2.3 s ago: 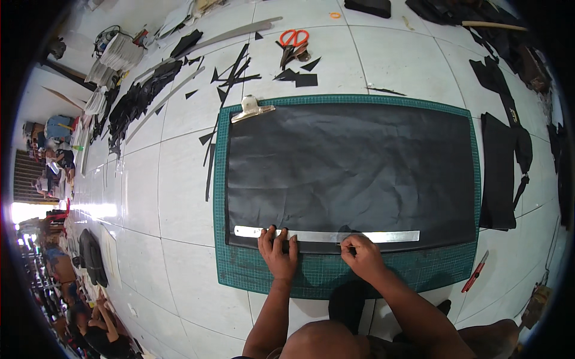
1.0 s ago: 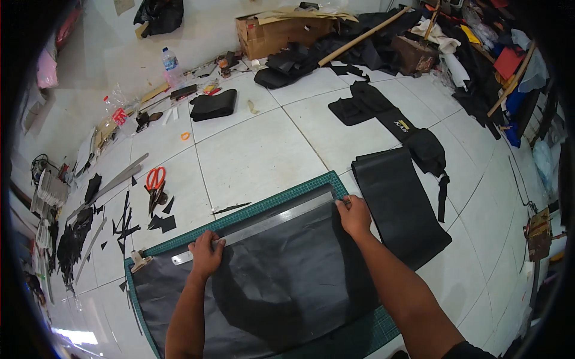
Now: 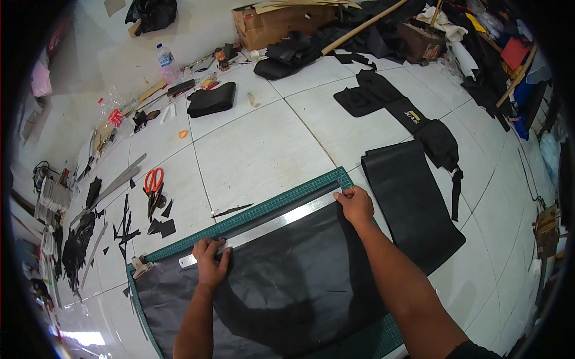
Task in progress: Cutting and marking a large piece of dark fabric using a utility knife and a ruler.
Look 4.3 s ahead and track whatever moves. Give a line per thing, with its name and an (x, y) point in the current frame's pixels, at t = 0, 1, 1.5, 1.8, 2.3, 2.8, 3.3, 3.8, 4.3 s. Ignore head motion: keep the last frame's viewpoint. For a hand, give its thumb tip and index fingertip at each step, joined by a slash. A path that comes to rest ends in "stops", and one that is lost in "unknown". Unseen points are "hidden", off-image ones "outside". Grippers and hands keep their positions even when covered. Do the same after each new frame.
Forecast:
thin yellow marking pen: hidden hidden hidden (304, 210) (297, 218) (294, 226) stops
right hand: (335, 195)/(344, 195) (338, 194)/(349, 196) (343, 192)/(354, 193) (311, 198)/(305, 207) (287, 226)/(288, 221) (286, 231)/(288, 227) stops

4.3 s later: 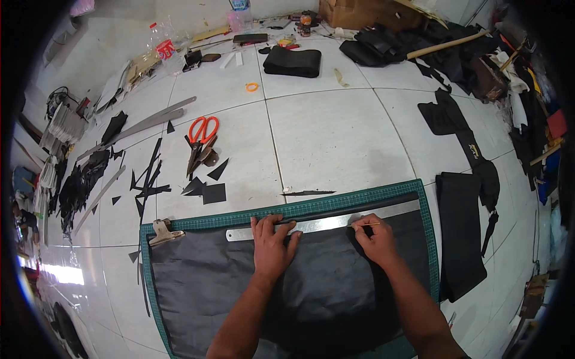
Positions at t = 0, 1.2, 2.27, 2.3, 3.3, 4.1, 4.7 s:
thin yellow marking pen: (366, 225) hidden hidden hidden hidden hidden (292, 235)
right hand: (356, 229)/(358, 225) (349, 224)/(355, 214) (339, 217)/(345, 214) (339, 217)/(345, 214) (342, 216)/(350, 213) (349, 217)/(356, 213) (270, 238)/(271, 235)

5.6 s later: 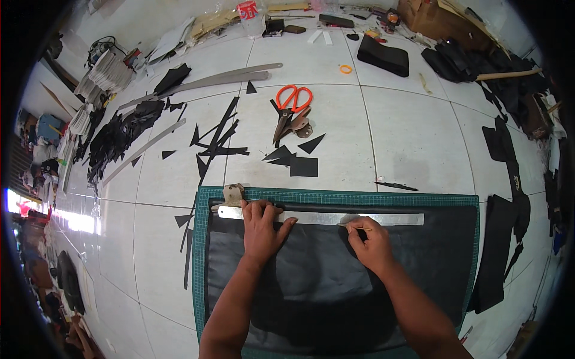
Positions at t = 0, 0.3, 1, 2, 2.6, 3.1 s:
steel ruler: (322, 218) (322, 218) (322, 218) hidden (374, 267) (388, 272)
thin yellow marking pen: (354, 227) (353, 227) (350, 228) (432, 346) (427, 339) (427, 339)
left hand: (292, 221)/(277, 209) (291, 221)/(276, 210) (290, 220)/(276, 210) (275, 212)/(268, 208) (369, 291)/(366, 286) (379, 300)/(366, 292)
right hand: (350, 231)/(351, 226) (349, 231)/(351, 226) (347, 231)/(350, 228) (423, 347)/(434, 341) (450, 340)/(458, 340) (447, 337)/(454, 336)

